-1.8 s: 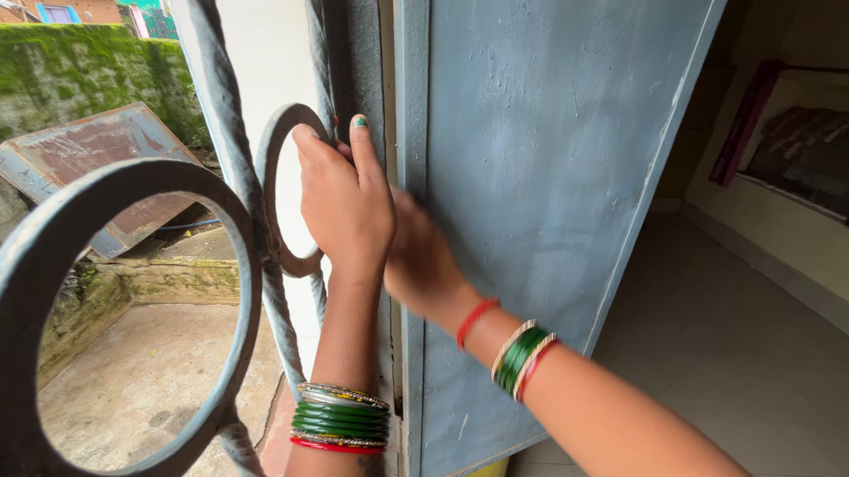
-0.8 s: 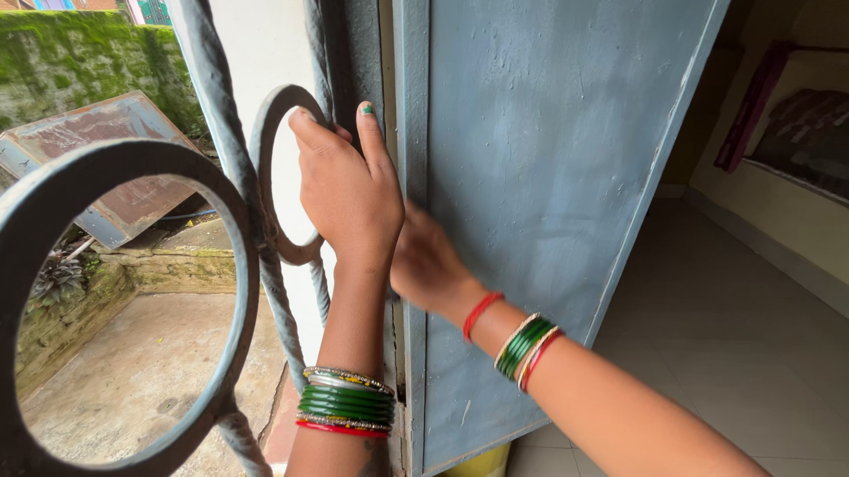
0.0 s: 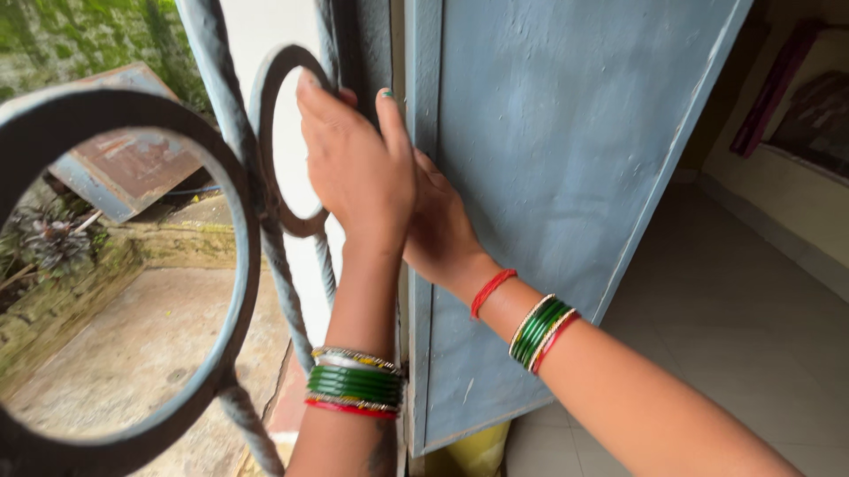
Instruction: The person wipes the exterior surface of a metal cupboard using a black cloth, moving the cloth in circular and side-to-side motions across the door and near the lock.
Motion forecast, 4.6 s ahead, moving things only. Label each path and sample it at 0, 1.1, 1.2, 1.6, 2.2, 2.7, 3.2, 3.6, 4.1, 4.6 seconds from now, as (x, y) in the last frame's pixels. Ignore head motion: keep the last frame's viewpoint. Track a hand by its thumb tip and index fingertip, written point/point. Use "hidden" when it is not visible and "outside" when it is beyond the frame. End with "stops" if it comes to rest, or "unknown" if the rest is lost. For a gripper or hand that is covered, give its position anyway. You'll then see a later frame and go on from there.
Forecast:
black cloth: hidden hidden hidden hidden hidden hidden hidden hidden (472, 344) (550, 321)
left hand: (383, 92)/(305, 67) (393, 316)/(390, 279) (393, 317)/(390, 278) (401, 307)/(410, 274) (390, 294)/(401, 267) (397, 304)/(410, 283) (397, 305)/(409, 291) (397, 304)/(412, 294) (408, 304)/(423, 293) (519, 308)/(515, 286)
right hand: (378, 209)/(372, 171) (393, 298)/(391, 287) (392, 293)/(392, 287) (391, 296)/(386, 281) (390, 303)/(390, 305) (403, 340)/(399, 335) (390, 370)/(387, 363) (395, 380)/(398, 372) (500, 333)/(485, 312) (602, 302)/(549, 311)

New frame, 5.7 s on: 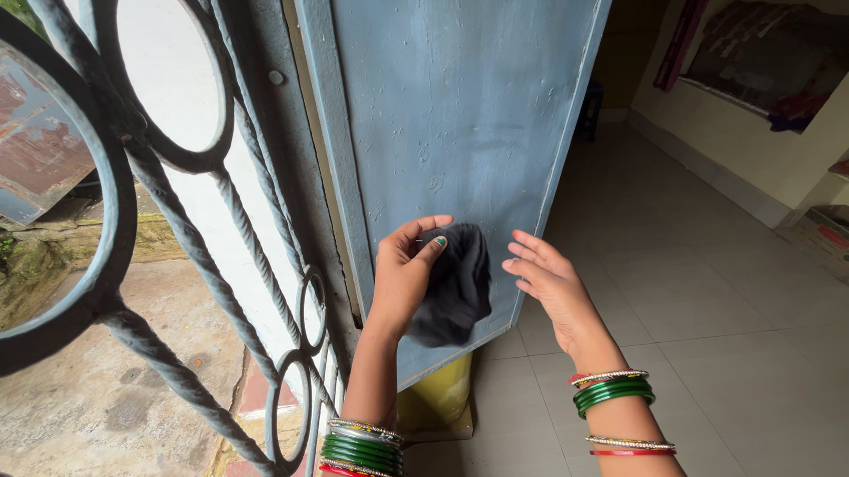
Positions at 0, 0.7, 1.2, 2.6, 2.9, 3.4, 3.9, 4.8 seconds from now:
black cloth: (451, 284) (461, 312) (489, 303) (487, 300) (489, 299) (458, 307) (504, 149) outside
left hand: (442, 242)/(451, 220) (431, 238)/(432, 216) (475, 278)/(464, 221) (465, 288)/(448, 255) (452, 294)/(455, 235) (436, 275)/(456, 239) (379, 105)/(386, 56) outside
right hand: (510, 263)/(515, 234) (476, 288)/(480, 284) (501, 238)/(505, 226) (514, 239)/(504, 244) (507, 258)/(500, 267) (456, 283)/(451, 251) (539, 117)/(546, 148) (335, 18)/outside

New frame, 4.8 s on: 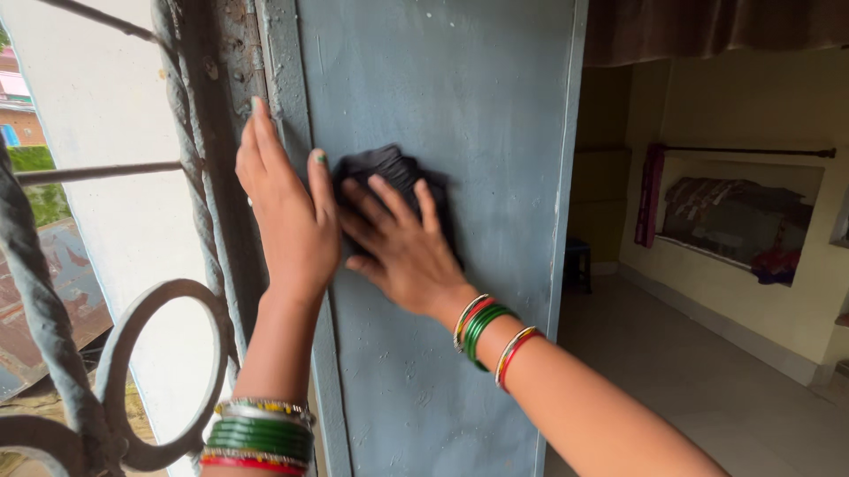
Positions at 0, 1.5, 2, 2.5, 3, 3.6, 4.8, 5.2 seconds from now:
black cloth: (394, 199) (451, 195) (487, 182) (534, 191) (424, 229) (554, 224) (427, 291) (545, 272)
left hand: (317, 156)/(256, 104) (327, 116)/(275, 83) (376, 133)/(271, 100) (377, 137)/(277, 93) (376, 142)/(278, 102) (371, 225)/(296, 206) (362, 228)/(302, 207) (366, 268)/(306, 252)
right hand: (352, 263)/(339, 208) (421, 208)/(424, 153) (431, 184)/(480, 140) (502, 206)/(511, 158) (375, 251)/(394, 194) (523, 230)/(542, 191) (384, 316)/(383, 275) (524, 272)/(548, 235)

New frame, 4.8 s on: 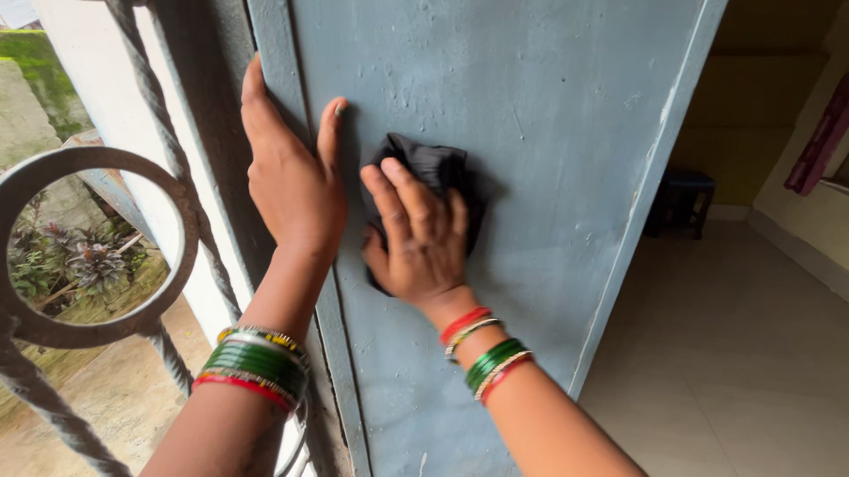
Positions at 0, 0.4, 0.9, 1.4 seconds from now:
black cloth: (427, 201) (604, 202) (432, 228) (594, 242)
left hand: (339, 102)/(251, 59) (345, 160)/(260, 126) (336, 211)/(277, 176) (370, 231)/(280, 195)
right hand: (370, 225)/(367, 172) (575, 197)/(623, 148) (387, 230)/(395, 187) (607, 217)/(655, 193)

